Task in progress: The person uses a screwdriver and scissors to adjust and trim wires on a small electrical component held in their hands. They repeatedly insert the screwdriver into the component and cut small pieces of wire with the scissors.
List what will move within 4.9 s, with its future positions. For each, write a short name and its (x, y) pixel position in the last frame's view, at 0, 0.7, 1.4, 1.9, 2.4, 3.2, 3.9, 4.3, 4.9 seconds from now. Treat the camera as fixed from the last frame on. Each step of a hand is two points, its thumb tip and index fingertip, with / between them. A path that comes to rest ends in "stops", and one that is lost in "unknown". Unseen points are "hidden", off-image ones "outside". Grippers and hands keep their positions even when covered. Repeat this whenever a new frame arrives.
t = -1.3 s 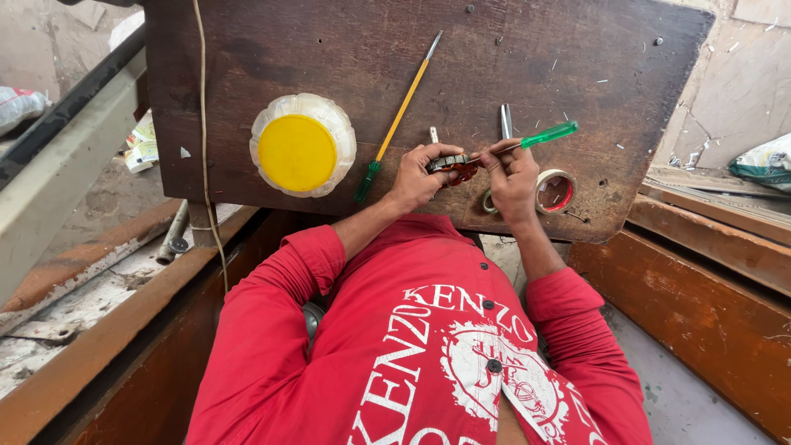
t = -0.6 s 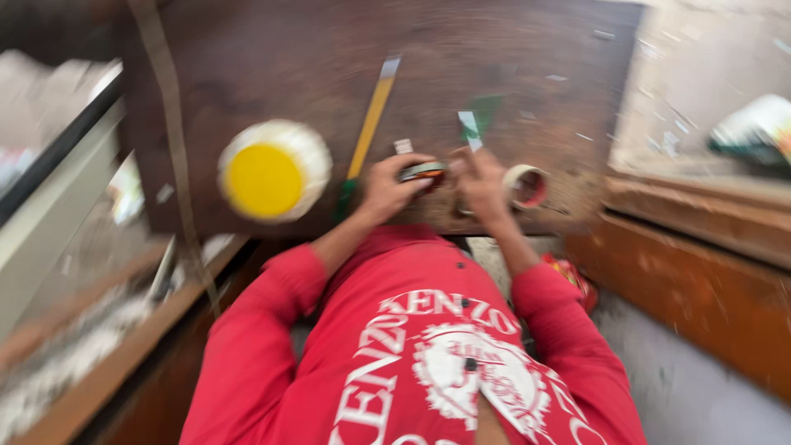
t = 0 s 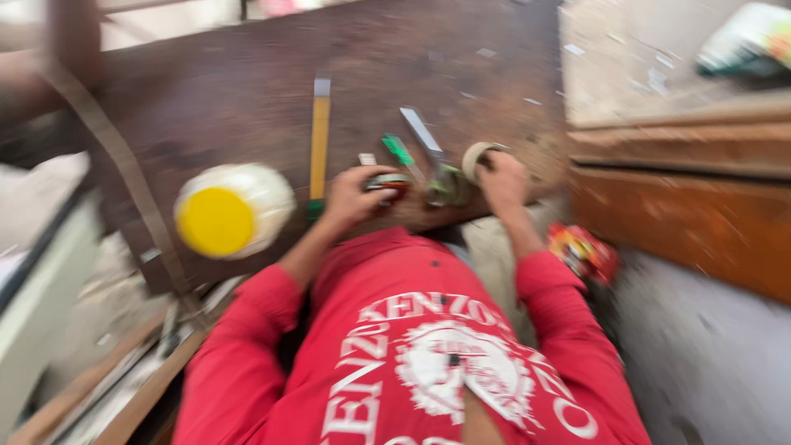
green-handled scissors: (434, 159) (434, 159) (434, 159) (434, 159) (432, 158) (406, 170) (410, 174) (400, 170) (445, 157)
left hand: (393, 192)/(394, 170) (401, 186)/(401, 161) (406, 181)/(400, 154) (396, 156)/(393, 155) (378, 150)/(378, 139) (391, 143)/(391, 134) (380, 144)/(382, 134) (384, 146)/(386, 137) (396, 155)/(398, 145)
right hand: (480, 167)/(489, 157) (480, 164)/(490, 158) (481, 150)/(484, 145) (421, 163)/(414, 156) (433, 188)/(443, 149) (395, 213)/(409, 157) (402, 220)/(416, 165) (390, 214)/(407, 157) (438, 181)/(444, 161)

